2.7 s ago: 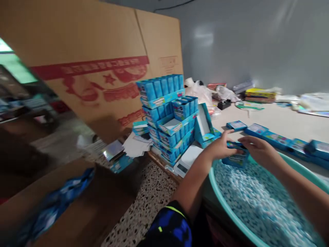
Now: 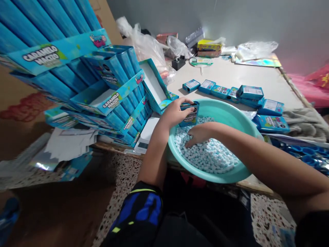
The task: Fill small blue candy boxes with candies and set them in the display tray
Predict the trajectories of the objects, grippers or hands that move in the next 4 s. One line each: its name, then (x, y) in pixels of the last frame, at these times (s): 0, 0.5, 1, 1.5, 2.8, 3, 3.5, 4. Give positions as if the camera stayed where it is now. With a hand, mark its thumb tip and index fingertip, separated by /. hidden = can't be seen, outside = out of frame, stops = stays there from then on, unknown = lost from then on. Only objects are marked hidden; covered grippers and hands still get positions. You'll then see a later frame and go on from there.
small blue candy box: (189, 115) (189, 117) (190, 118) (190, 116) (188, 115) (179, 106) (149, 118) (150, 120)
handful of white and blue candies: hidden (208, 112) (199, 103) (196, 107) hidden hidden hidden hidden
left hand: (194, 109)/(193, 105) (196, 114)/(193, 101) (197, 120)/(197, 106) (196, 115)/(193, 98) (195, 114)/(188, 99) (180, 103)/(170, 92) (151, 115)/(144, 108) (138, 160)/(132, 164)
right hand: (187, 150)/(192, 142) (193, 105)/(197, 111) (198, 89)/(197, 95) (199, 88)/(203, 95) (204, 111)/(205, 114) (197, 115)/(196, 113) (188, 131)/(192, 126) (196, 140)/(192, 133)

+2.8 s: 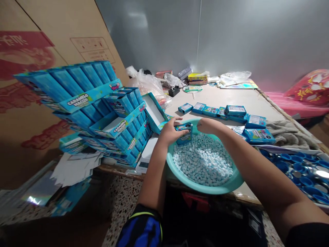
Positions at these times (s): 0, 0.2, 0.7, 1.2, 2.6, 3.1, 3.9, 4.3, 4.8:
small blue candy box: (184, 134) (175, 126) (151, 138) (152, 141) (150, 139) (154, 139) (197, 143) (196, 145) (200, 146)
left hand: (190, 132)/(183, 120) (176, 124)/(167, 116) (153, 136)/(147, 130) (141, 179)/(136, 183) (154, 150)/(154, 141) (155, 142)/(151, 130) (200, 146)/(201, 134) (197, 147)/(203, 134) (199, 151)/(202, 139)
right hand: (198, 129)/(199, 132) (193, 133)/(192, 132) (187, 148)/(189, 143) (195, 156)/(190, 150) (181, 164)/(178, 152) (182, 166)/(181, 170) (205, 109)/(206, 115) (203, 110)/(203, 117) (203, 111)/(203, 118)

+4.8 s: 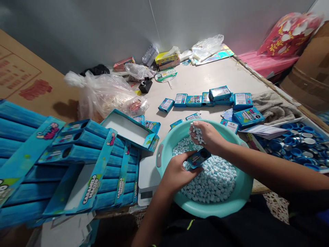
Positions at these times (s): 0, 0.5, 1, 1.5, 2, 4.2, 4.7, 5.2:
small blue candy box: (198, 158) (193, 155) (191, 154) (180, 151) (178, 150) (150, 168) (148, 170) (153, 156)
handful of white and blue candies: (197, 134) (198, 138) (197, 139) (192, 140) hidden hidden hidden hidden
left hand: (200, 169)/(199, 152) (198, 162)/(194, 149) (195, 160)/(192, 148) (189, 154)/(181, 142) (186, 153)/(178, 142) unknown
right hand: (191, 123)/(193, 131) (192, 127)/(196, 134) (191, 131)/(195, 140) (189, 127)/(186, 136) (185, 134)/(183, 142) (200, 168)/(202, 169) (200, 168)/(202, 169) (198, 168)/(198, 168)

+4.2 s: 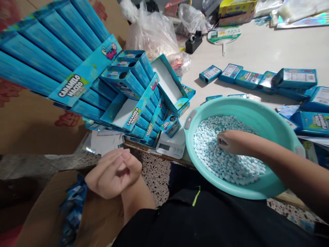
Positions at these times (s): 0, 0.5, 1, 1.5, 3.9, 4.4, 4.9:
small blue candy box: (171, 125) (169, 126) (181, 115) (180, 112) (168, 125) (184, 114) (183, 115)
right hand: (219, 146)/(221, 147) (220, 145)/(221, 146) (219, 144)/(218, 144) (218, 143)/(218, 145) (224, 142)/(218, 141) stops

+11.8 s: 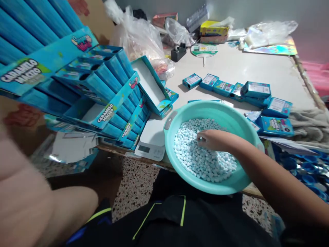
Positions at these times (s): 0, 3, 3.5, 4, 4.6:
small blue candy box: (256, 90) (256, 90) (256, 90) (256, 90) (269, 69)

